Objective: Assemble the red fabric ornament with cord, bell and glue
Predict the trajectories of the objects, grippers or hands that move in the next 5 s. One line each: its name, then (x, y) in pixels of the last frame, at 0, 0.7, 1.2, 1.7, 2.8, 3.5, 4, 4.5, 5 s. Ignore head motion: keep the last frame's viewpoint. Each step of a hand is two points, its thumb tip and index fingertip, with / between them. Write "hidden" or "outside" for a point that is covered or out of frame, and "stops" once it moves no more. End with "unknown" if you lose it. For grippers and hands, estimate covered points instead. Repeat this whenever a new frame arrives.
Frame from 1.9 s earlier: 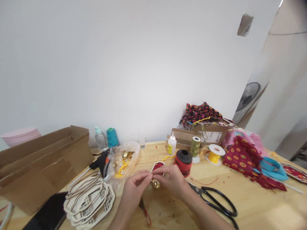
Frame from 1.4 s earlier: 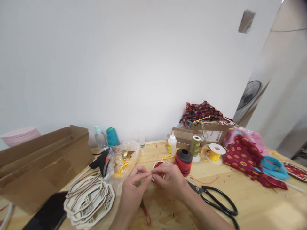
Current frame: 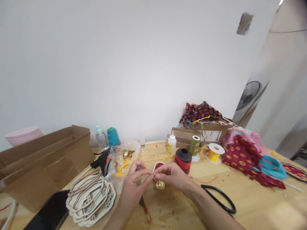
green tassel with red loop: (142, 201) (142, 201) (142, 201) (140, 194) hidden hidden hidden hidden hidden
left hand: (152, 174)/(154, 175) (152, 175)/(155, 175) (148, 204)/(156, 202) (150, 199)/(150, 202) (149, 178)/(150, 175) (152, 178)/(153, 178) (150, 177)/(150, 177) (150, 178)/(152, 178) (148, 182)/(153, 179)

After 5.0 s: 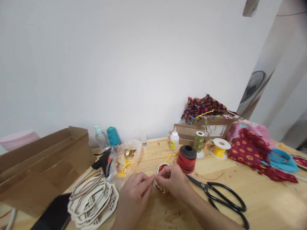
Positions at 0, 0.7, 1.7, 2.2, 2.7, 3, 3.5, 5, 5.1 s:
left hand: (152, 182)/(157, 179) (152, 181)/(157, 177) (151, 179)/(154, 180) (150, 181)/(155, 180) (152, 182)/(154, 186) (152, 183)/(154, 186) (152, 183)/(155, 179) (153, 177)/(156, 176) (153, 176)/(155, 175)

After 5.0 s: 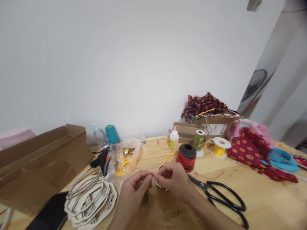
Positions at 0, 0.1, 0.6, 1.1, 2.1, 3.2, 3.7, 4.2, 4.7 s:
red fabric ornament with wooden frame and gold bell: (161, 175) (162, 175) (160, 177) (160, 177) (156, 181) (158, 178) (158, 177) stops
left hand: (152, 176)/(154, 175) (152, 175)/(154, 174) (151, 173)/(152, 173) (153, 177)/(154, 179) (148, 182)/(153, 179) (153, 177)/(157, 171) (153, 178)/(157, 172) (152, 178)/(157, 173) (150, 181)/(154, 176)
right hand: (158, 176)/(157, 181) (158, 179)/(157, 184) (154, 174)/(156, 178) (155, 177)/(153, 181) (150, 182)/(146, 184) (156, 177)/(153, 182) (156, 178)/(154, 185) (156, 179)/(152, 182) (150, 179)/(151, 182)

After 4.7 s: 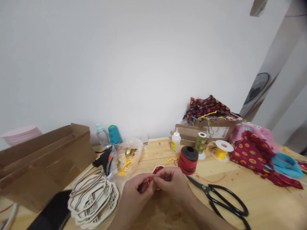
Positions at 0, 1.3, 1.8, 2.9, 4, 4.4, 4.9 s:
green tassel with red loop: hidden hidden hidden hidden (143, 203) (141, 207) (141, 211)
left hand: (152, 182)/(156, 177) (154, 175)/(154, 184) (155, 175)/(158, 177) (155, 177)/(158, 176) (155, 177)/(157, 181) (155, 175)/(154, 183) (152, 174)/(150, 183)
right hand: (152, 180)/(153, 183) (154, 175)/(156, 172) (156, 177)/(153, 171) (156, 180)/(150, 171) (158, 181)/(151, 183) (156, 180)/(152, 184) (154, 180)/(149, 180)

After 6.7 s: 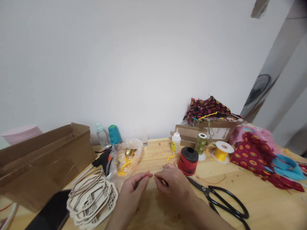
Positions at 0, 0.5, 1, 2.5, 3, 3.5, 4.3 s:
red fabric ornament with wooden frame and gold bell: (163, 181) (163, 176) (163, 174) stops
left hand: (151, 177)/(152, 175) (154, 176)/(156, 180) (153, 179)/(157, 177) (155, 180)/(158, 183) (154, 180)/(158, 180) (155, 181)/(156, 187) (155, 179)/(156, 191)

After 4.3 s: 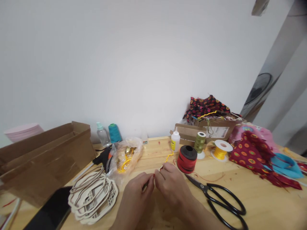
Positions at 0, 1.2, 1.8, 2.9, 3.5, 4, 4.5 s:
red fabric ornament with wooden frame and gold bell: (162, 171) (159, 185) (160, 183) (161, 179) (159, 181) (159, 179) (157, 179)
green tassel with red loop: hidden hidden hidden hidden (133, 185) (131, 206) (132, 208)
left hand: (154, 177)/(155, 188) (153, 177)/(156, 182) (153, 176)/(156, 181) (147, 174)/(150, 174) (149, 180)/(152, 180) (148, 174)/(148, 185) (149, 176)/(151, 181)
right hand: (157, 176)/(159, 183) (156, 174)/(154, 185) (154, 169)/(153, 174) (151, 184)/(148, 188) (151, 180)/(150, 190) (152, 178)/(150, 176) (151, 179)/(151, 186)

